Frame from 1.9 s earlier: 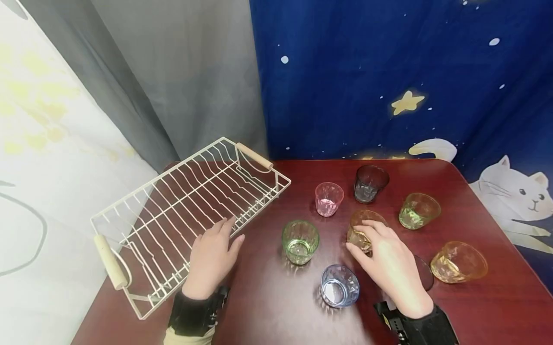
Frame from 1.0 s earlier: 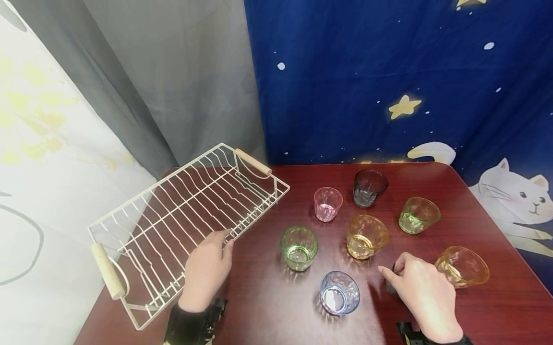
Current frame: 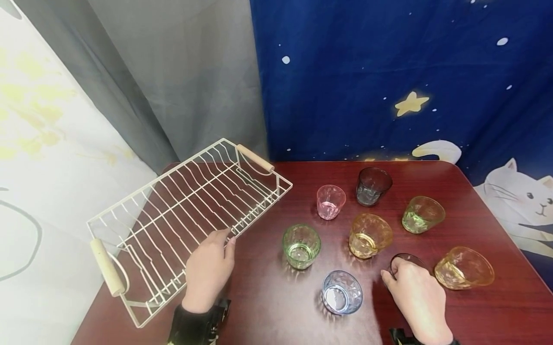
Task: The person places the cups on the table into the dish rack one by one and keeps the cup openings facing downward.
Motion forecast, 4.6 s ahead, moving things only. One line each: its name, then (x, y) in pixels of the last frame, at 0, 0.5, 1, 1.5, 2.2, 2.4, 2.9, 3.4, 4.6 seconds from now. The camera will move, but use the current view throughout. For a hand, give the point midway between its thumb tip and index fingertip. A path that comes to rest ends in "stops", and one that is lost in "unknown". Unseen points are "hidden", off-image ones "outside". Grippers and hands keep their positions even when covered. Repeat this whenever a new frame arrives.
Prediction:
dark gray translucent cup: (405, 269) (399, 264) (412, 250) (403, 239) (374, 229) (363, 231) (340, 234) (327, 235) (314, 238)
left hand: (236, 234) (236, 233) (235, 232) (235, 229) (257, 226) (265, 228) (281, 230) (301, 232) (304, 232)
right hand: (395, 280) (397, 271) (414, 255) (402, 242) (378, 235) (369, 237) (345, 241) (333, 245) (324, 249)

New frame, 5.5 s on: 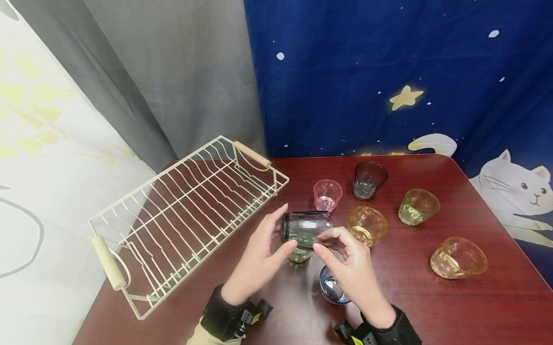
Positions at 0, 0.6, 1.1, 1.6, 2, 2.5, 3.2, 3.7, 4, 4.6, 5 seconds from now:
dark gray translucent cup: (307, 230) (295, 224) (280, 218) (261, 212) (249, 211) (243, 211) (216, 205) (190, 201) (172, 200) (142, 200) (135, 204)
left hand: (296, 223) (287, 214) (275, 210) (257, 203) (247, 203) (239, 203) (213, 197) (190, 194) (171, 192) (140, 191) (134, 194)
right hand: (321, 243) (330, 241) (358, 230) (380, 231) (403, 230) (430, 233) (449, 236) (446, 240) (445, 243) stops

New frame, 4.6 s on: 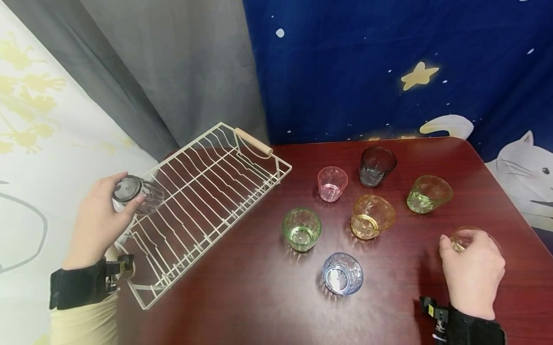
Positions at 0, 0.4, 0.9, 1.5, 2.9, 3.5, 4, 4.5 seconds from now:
dark gray translucent cup: (140, 194) (134, 197) (134, 202) (138, 208) (139, 215) (139, 216) (139, 216) (133, 219)
left hand: (138, 184) (132, 187) (137, 190) (139, 200) (141, 207) (140, 201) (141, 200) (151, 199)

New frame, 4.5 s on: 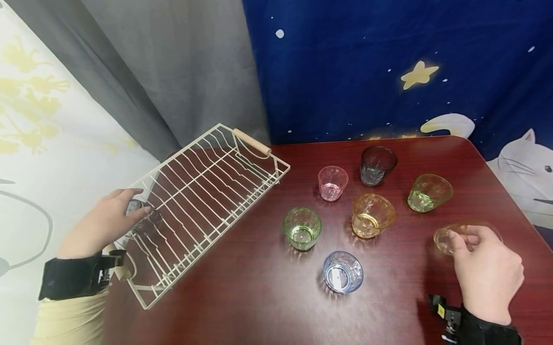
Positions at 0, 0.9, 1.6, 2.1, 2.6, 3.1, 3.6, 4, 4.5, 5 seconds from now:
amber yellow translucent cup: (464, 241) (449, 222) (419, 214) (397, 211) (379, 210) (361, 213) (348, 216) (334, 221) (328, 220) (325, 222)
left hand: (153, 198) (198, 200) (229, 207) (249, 212) (267, 213) (277, 213) (297, 213) (307, 209) (315, 214) (313, 215)
right hand: (465, 234) (449, 219) (428, 216) (405, 215) (392, 219) (376, 224) (364, 231) (351, 236) (345, 237) (340, 238)

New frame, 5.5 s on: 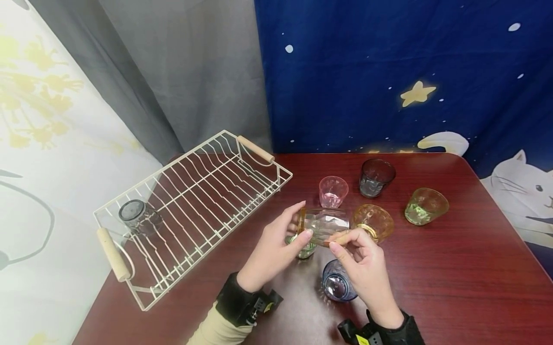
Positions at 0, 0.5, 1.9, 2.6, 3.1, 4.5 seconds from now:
amber yellow translucent cup: (324, 226) (320, 222) (281, 200) (258, 195) (240, 190) (188, 182)
left hand: (313, 217) (311, 213) (278, 193) (258, 189) (243, 182) (190, 173)
right hand: (338, 244) (336, 242) (339, 246) (340, 248) (342, 251) (340, 261)

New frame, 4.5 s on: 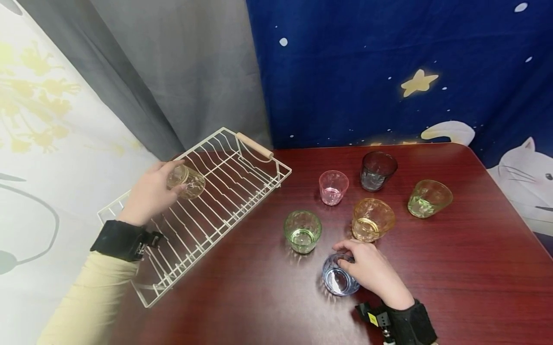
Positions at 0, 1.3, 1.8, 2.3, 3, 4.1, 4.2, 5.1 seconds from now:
amber yellow translucent cup: (187, 181) (173, 193) (172, 194) (173, 193) (174, 194) (167, 195) stops
blue translucent cup: (340, 274) (340, 273) (340, 274) (341, 273) (344, 271) (350, 250) (349, 249) (340, 234)
left hand: (189, 172) (177, 185) (176, 185) (176, 184) (178, 179) (216, 183) (219, 185) (252, 198)
right hand: (340, 256) (339, 259) (340, 259) (342, 261) (345, 256) (357, 232) (357, 230) (350, 220)

